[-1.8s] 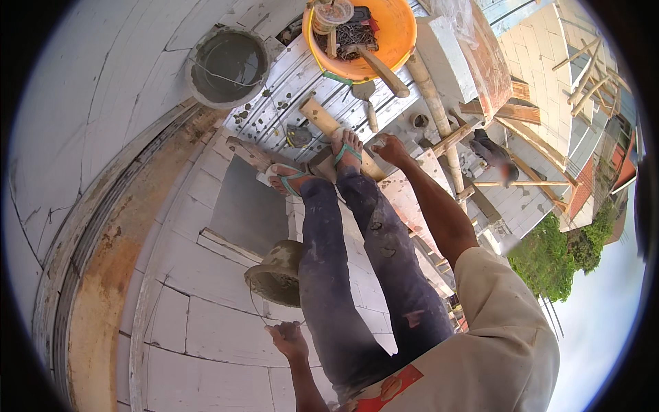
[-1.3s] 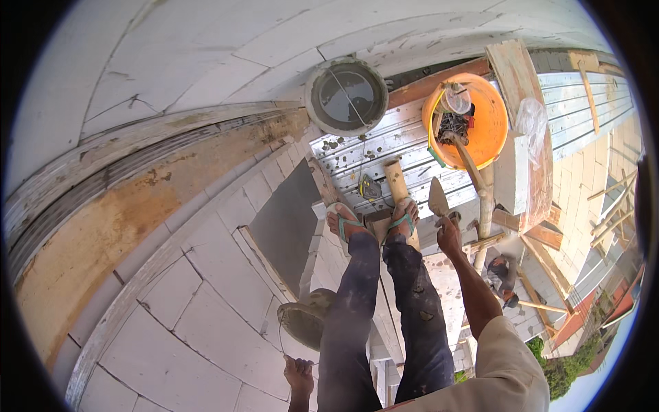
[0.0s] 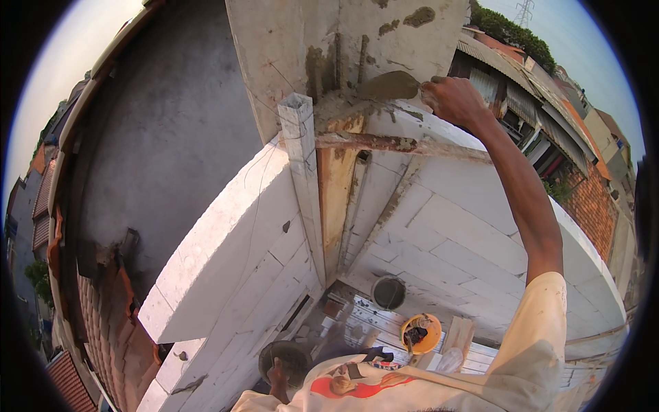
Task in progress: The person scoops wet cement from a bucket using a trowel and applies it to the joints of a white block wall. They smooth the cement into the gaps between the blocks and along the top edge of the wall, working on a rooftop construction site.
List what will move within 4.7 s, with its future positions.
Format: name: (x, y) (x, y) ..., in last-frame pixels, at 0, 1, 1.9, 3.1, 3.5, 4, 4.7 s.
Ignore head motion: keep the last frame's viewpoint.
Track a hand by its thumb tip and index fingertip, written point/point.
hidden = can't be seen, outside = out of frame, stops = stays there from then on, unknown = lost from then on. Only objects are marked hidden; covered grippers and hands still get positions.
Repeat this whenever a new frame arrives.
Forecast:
bucket of wet cement: (285, 362) (293, 344) (289, 351) (292, 347) (291, 347) (292, 343) (293, 340)
pointed cement trowel: (397, 87) (373, 73) (389, 104) (392, 100) (392, 90) (373, 91) (380, 61)
left hand: (278, 357)/(285, 362) (280, 344)/(288, 349) (280, 347)/(287, 353) (287, 341)/(293, 353) (283, 346)/(290, 353) (285, 340)/(290, 345) (286, 337)/(291, 344)
right hand: (430, 104)/(426, 90) (396, 81)/(398, 84) (432, 94)/(439, 92) (419, 78)/(439, 88) (412, 66)/(433, 69) (381, 67)/(400, 63) (418, 60)/(409, 51)

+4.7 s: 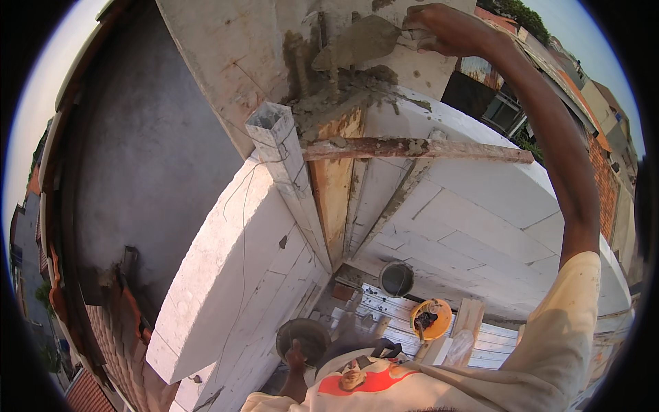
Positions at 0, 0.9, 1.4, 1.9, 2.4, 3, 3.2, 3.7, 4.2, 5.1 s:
bucket of wet cement: (303, 341) (303, 342) (304, 338) (309, 332) (343, 314) (414, 357) (410, 380) (350, 408) (334, 403) outside
grey bucket of water: (396, 279) (396, 279) (396, 279) (396, 279) (396, 279) (396, 279) (396, 279) (396, 279) (397, 280) (404, 308)
pointed cement trowel: (371, 40) (365, 65) (367, 67) (416, 251) (423, 339) (427, 354) (407, 390) outside outside outside
left hand: (295, 339)/(301, 345) (297, 339)/(300, 343) (295, 336)/(299, 339) (298, 331)/(299, 336) (343, 314)/(335, 316) (385, 367)/(391, 362) (383, 375)/(390, 370) (390, 293)/(378, 292) (399, 266)/(394, 272) (421, 284)/(411, 287)
right hand: (420, 38)/(407, 27) (406, 68)/(398, 62) (405, 70)/(399, 65) (500, 199)/(502, 188) (407, 356)/(402, 358) (414, 362)/(405, 358) (396, 387)/(392, 387) outside outside outside

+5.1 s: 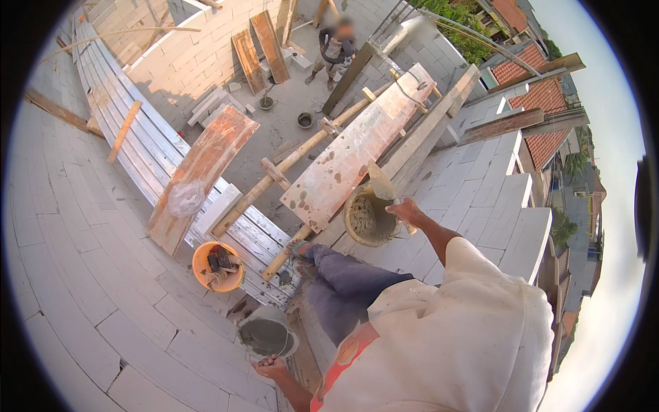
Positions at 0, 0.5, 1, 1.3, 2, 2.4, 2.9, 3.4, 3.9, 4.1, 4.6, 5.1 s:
bucket of wet cement: (373, 215) (418, 223) (403, 269) (403, 278) (422, 266) (431, 258) (443, 246) (451, 237) (479, 212) (487, 191) (486, 172) (497, 145)
grey bucket of water: (265, 336) (253, 332) (257, 329) (272, 327) (272, 300) (272, 264) (301, 198) (350, 155) (393, 123) (407, 107) (425, 89) (432, 85)
pointed cement trowel: (382, 185) (420, 202) (414, 248) (410, 266) (426, 251) (421, 250) (424, 244) (425, 238) (450, 223) (459, 203) (459, 180) (474, 150)
left hand: (247, 363)/(261, 366) (233, 345)/(241, 344) (241, 344)/(252, 348) (249, 340)/(261, 344) (250, 309)/(263, 316) (243, 271)/(254, 281) (283, 189)/(288, 201) (344, 138)/(343, 146) (392, 104)/(392, 111) (408, 89)/(408, 94) (427, 73)/(426, 76) (435, 72)/(434, 75)
right hand: (389, 210)/(395, 213) (415, 224)/(424, 225) (416, 271)/(421, 269) (409, 287)/(416, 287) (421, 271)/(424, 274) (417, 266)/(420, 273) (420, 259)/(420, 267) (422, 250)/(420, 258) (448, 231)/(445, 237) (458, 210)/(454, 216) (459, 186)/(456, 193) (475, 155)/(474, 162)

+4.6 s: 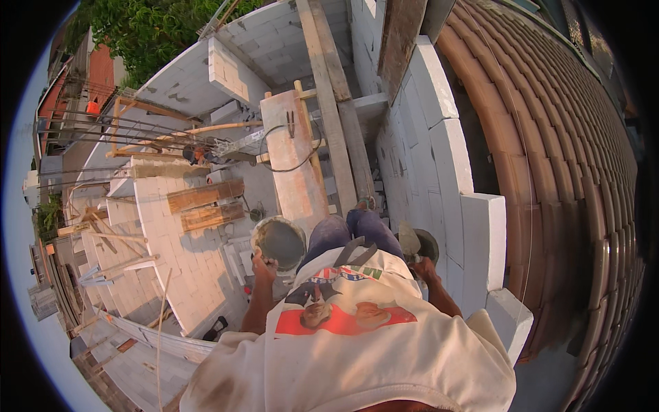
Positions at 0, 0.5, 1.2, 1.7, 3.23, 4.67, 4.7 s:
bucket of wet cement: (419, 248) (409, 187) (346, 89) (334, 71) (340, 71) stops
grey bucket of water: (279, 243) (278, 208) (277, 127) (286, 111) (368, 74) (323, 67) (319, 68)
pointed cement trowel: (409, 242) (396, 178) (347, 78) (338, 60) (417, 92) (414, 53) (415, 52)
left hand: (257, 248)/(261, 256) (258, 209)/(262, 216) (266, 142)/(268, 146) (274, 119)/(276, 125) (361, 91)/(348, 84) (326, 84)/(320, 80) (325, 83)/(318, 80)
right hand: (410, 265)/(416, 263) (400, 200)/(408, 199) (345, 91)/(351, 95) (332, 67)/(336, 72) (395, 115)/(403, 117) (403, 63)/(406, 71) (406, 60)/(409, 68)

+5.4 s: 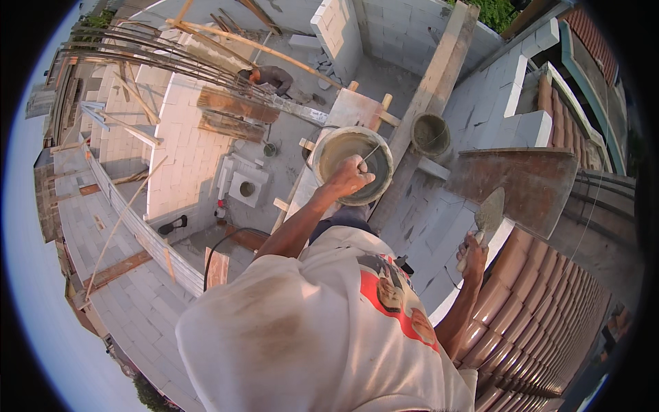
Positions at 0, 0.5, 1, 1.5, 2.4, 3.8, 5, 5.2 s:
grey bucket of water: (352, 165) (403, 178) (459, 191) (525, 196) (505, 176) (473, 178) (453, 205) (429, 225)
pointed cement trowel: (490, 215) (421, 152) (502, 143) (606, 176) (571, 135) (528, 132) (505, 195) (480, 216)
left hand: (372, 178)/(362, 173) (377, 181)/(379, 182) (402, 153)/(394, 134) (478, 132)/(483, 128) (453, 123)/(464, 115) (417, 141)/(428, 132) (406, 166)/(409, 162) (391, 185)/(393, 183)
right hand: (469, 234)/(471, 235) (394, 198)/(406, 187) (449, 193)/(466, 180) (554, 191)/(567, 189) (513, 168)/(536, 165) (474, 172)/(501, 165) (461, 211)/(479, 209) (439, 229)/(451, 228)

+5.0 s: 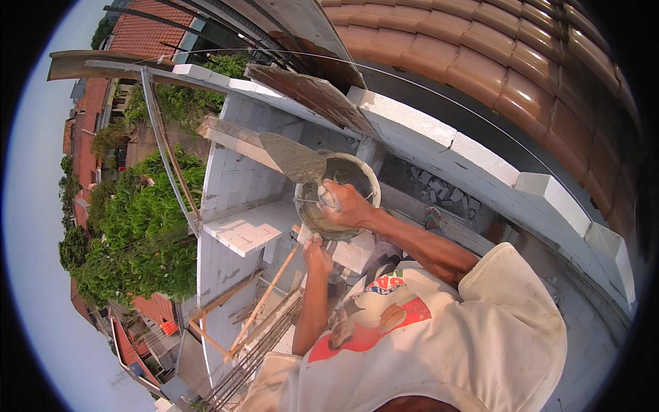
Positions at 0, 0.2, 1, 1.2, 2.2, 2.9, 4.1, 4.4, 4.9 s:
grey bucket of water: (338, 196) (366, 210) (415, 195) (382, 192) (288, 163) stops
pointed cement trowel: (299, 162) (337, 171) (403, 165) (367, 163) (267, 150) (269, 148) (366, 159) (390, 192) (419, 197)
left hand: (319, 234)/(318, 228) (341, 241)/(342, 236) (389, 253)/(363, 248) (384, 249)/(358, 246) (369, 230)/(355, 240) (369, 233)/(354, 243) (375, 236)/(358, 241) (367, 218)/(352, 223) (333, 180)/(336, 186)
right hand: (323, 208)/(321, 185) (352, 217)/(354, 199) (406, 203)/(409, 196) (374, 195)/(377, 189) (274, 165)/(275, 163) (276, 165)/(278, 161) (373, 170)/(381, 172) (395, 203)/(400, 204) (421, 209)/(426, 212)

